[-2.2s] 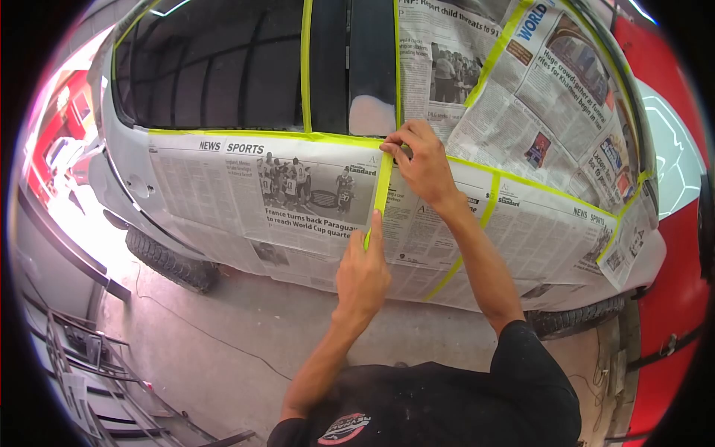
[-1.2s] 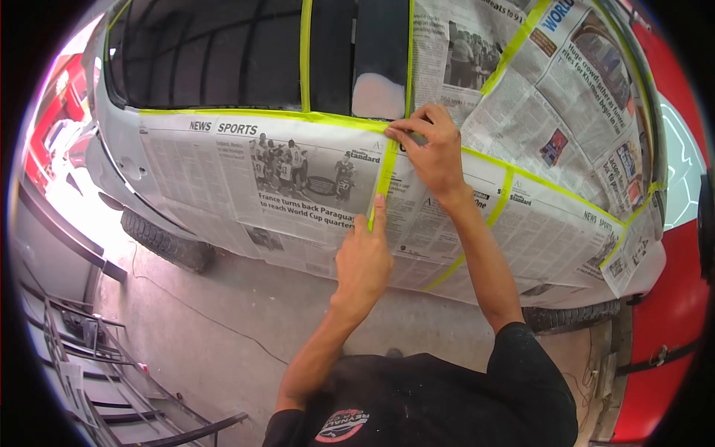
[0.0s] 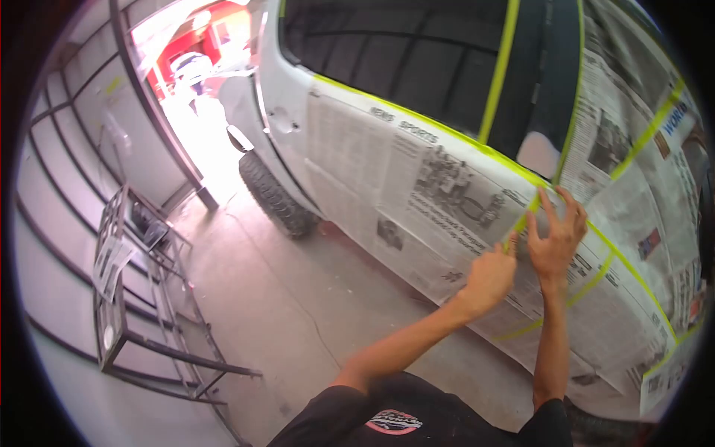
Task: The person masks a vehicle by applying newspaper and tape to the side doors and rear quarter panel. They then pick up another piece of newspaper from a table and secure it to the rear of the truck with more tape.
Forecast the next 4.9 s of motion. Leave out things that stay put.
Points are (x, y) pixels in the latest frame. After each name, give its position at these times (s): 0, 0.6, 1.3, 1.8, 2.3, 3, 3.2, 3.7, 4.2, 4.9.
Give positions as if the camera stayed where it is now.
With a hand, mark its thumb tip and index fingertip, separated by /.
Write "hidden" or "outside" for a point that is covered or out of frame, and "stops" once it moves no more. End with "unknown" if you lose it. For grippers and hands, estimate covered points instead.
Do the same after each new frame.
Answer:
roll of yellow-green masking tape: (505, 247) (505, 248) (490, 277) (473, 283) (477, 277) (465, 294) (466, 294) (455, 294) (460, 295) (455, 302)
left hand: (501, 269)/(508, 228) (501, 272)/(510, 228) (491, 285)/(489, 263) (473, 296)/(487, 268) (477, 288)/(490, 260) (470, 300)/(464, 278) (461, 308)/(455, 289) (461, 293)/(452, 292) (467, 285)/(457, 292) (467, 282)/(458, 290)
right hand: (535, 215)/(542, 192) (529, 226)/(551, 187) (517, 232)/(560, 197) (516, 232)/(555, 199) (516, 232)/(554, 200) (488, 256)/(532, 227) (488, 255)/(531, 225) (488, 254)/(531, 226) (488, 253)/(530, 226) (470, 280)/(494, 262)

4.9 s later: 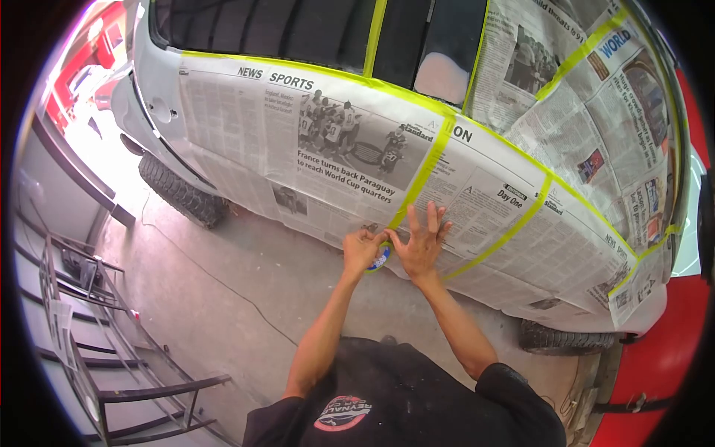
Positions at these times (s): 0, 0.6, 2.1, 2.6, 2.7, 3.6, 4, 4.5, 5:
roll of yellow-green masking tape: (379, 257) (371, 257) (362, 269) (363, 274) (363, 273) (363, 268) (360, 274) (360, 264) (363, 269)
left hand: (386, 233)/(379, 243) (374, 263)/(364, 257) (367, 266)/(367, 277) (369, 256)/(365, 273) (370, 255)/(365, 271) (365, 271)/(366, 275) (359, 265)/(351, 270) (365, 258)/(360, 260) (364, 257)/(363, 259)
right hand: (389, 230)/(409, 207) (388, 230)/(410, 205) (378, 242)/(393, 222) (378, 241)/(393, 222) (378, 241)/(393, 221) (371, 252)/(381, 261) (371, 251)/(380, 258) (370, 256)/(378, 267) (368, 256)/(376, 266)

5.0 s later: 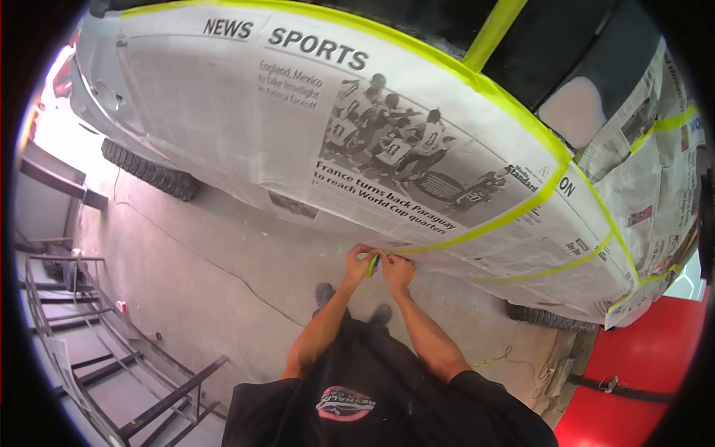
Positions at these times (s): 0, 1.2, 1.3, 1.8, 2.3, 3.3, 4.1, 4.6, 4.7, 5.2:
roll of yellow-green masking tape: (373, 264) (346, 295) (339, 298) (356, 313) (374, 335) (339, 331) (271, 354) (492, 296) (510, 280) (519, 165)
short strip of yellow-green tape: hidden hidden hidden hidden hidden (358, 319) (434, 362) (551, 296) (559, 271) (573, 202)
left hand: (375, 250)/(373, 251) (348, 276)/(348, 277) (336, 278)/(337, 277) (362, 302)/(353, 289) (382, 324)/(366, 311) (338, 329)/(351, 327) (243, 338)/(267, 336) (525, 324)/(521, 254) (541, 302)/(545, 245) (547, 198)/(550, 162)
right hand: (380, 251)/(387, 259) (375, 252)/(382, 258) (373, 255)/(379, 258) (361, 298)/(362, 293) (379, 321)/(377, 316) (370, 316)/(375, 312) (479, 355)/(486, 353) (579, 276)/(587, 277) (579, 255)/(592, 256) (585, 201)/(601, 212)

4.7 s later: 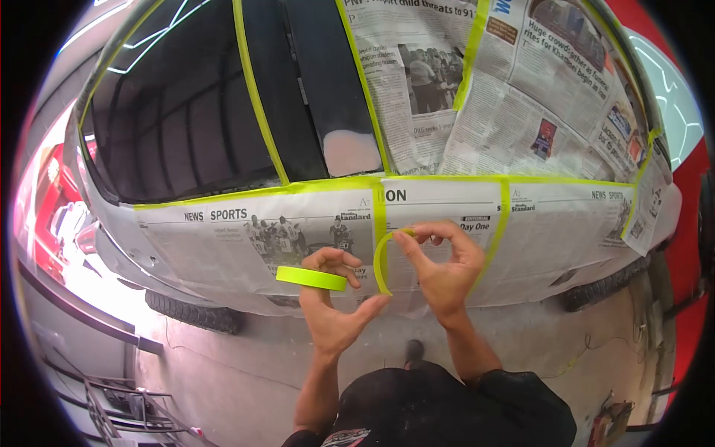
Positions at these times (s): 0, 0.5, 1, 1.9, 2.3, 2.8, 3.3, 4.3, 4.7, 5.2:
roll of yellow-green masking tape: (312, 278) (295, 223) (286, 187) (289, 178) (289, 178) (291, 178) (287, 171) (313, 205) (331, 209) (336, 205)
short strip of yellow-green tape: (378, 258) (373, 208) (365, 183) stops
left hand: (379, 286)/(341, 250) (351, 220)/(328, 203) (345, 188)/(324, 168) (346, 183)/(323, 166) (347, 185)/(322, 169) (347, 185)/(324, 170) (343, 179)/(318, 170) (350, 205)/(353, 178) (361, 212)/(370, 180) (364, 206)/(373, 177)
right hand: (399, 236)/(414, 229) (399, 195)/(414, 191) (392, 183)/(405, 182) (395, 178)/(404, 174) (395, 178)/(403, 175) (395, 176)/(402, 171) (400, 177)/(412, 168) (382, 206)/(375, 187) (392, 200)/(393, 178) (395, 177)/(399, 171)

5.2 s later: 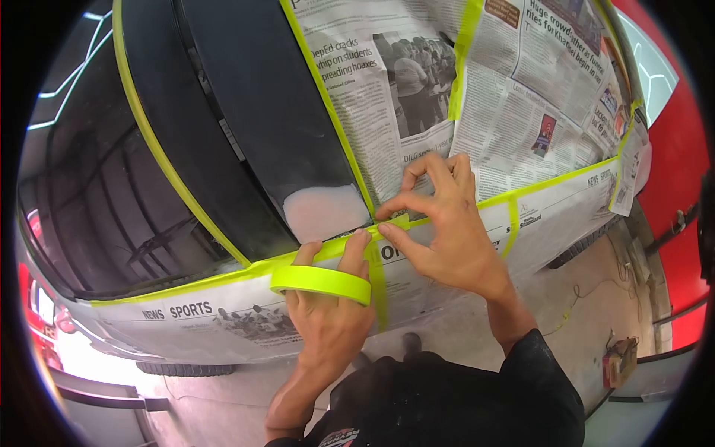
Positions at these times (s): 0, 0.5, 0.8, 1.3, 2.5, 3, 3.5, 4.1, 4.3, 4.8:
roll of yellow-green masking tape: (321, 284) (315, 288) (331, 268) (301, 295) (318, 300) (268, 305) (258, 318) (206, 372) (239, 404) outside
short strip of yellow-green tape: (355, 239) (355, 239) (357, 236) (360, 237) (354, 240) (345, 244) (339, 245) (343, 244) (343, 244) hidden
left hand: (355, 271)/(361, 238) (356, 275)/(364, 241) (366, 264)/(374, 227) (336, 275)/(345, 243) (353, 283)/(361, 248) (306, 284)/(312, 256) (293, 289)/(295, 262) (218, 334)/(201, 320) (248, 377)/(234, 372) outside
right hand: (390, 230)/(394, 221) (387, 227)/(391, 219) (389, 223)/(393, 216) (412, 219)/(412, 209) (401, 229)/(401, 211) (391, 234)/(390, 218) (403, 225)/(403, 211) (401, 306)/(406, 294) (323, 322)/(309, 280) outside/(262, 444)

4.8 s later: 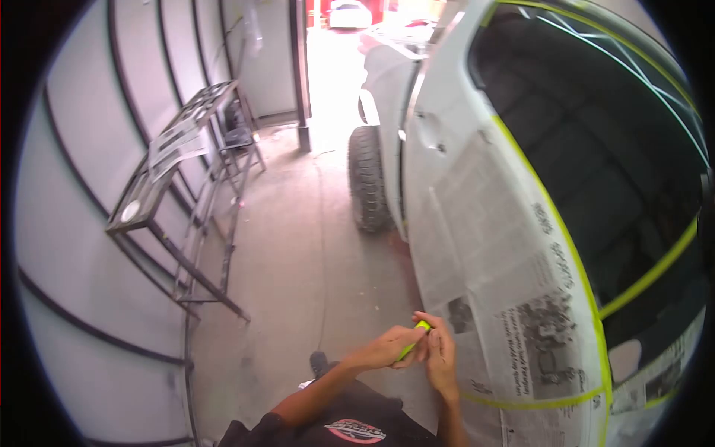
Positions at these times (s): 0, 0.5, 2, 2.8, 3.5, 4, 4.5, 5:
roll of yellow-green masking tape: (413, 341) (281, 266) (196, 179) (242, 163) (277, 153) (285, 176) (300, 166) (299, 135)
folded WORLD newspaper sheet: (177, 146) (177, 146) (178, 139) (289, 160) (290, 175) (291, 181) (294, 178) (287, 176)
left hand: (422, 328)/(416, 356) (277, 256)/(287, 270) (190, 174)/(196, 175) (262, 160)/(267, 159) (283, 148)/(286, 153) (279, 187)/(288, 186) (301, 171)/(306, 173) (301, 144)/(304, 141)
right hand: (431, 328)/(420, 316) (293, 248)/(291, 255) (209, 125)/(202, 128) (323, 177)/(322, 182) (317, 196)/(319, 202) (289, 169)/(287, 175) (297, 182)/(293, 197) (289, 223)/(307, 236)

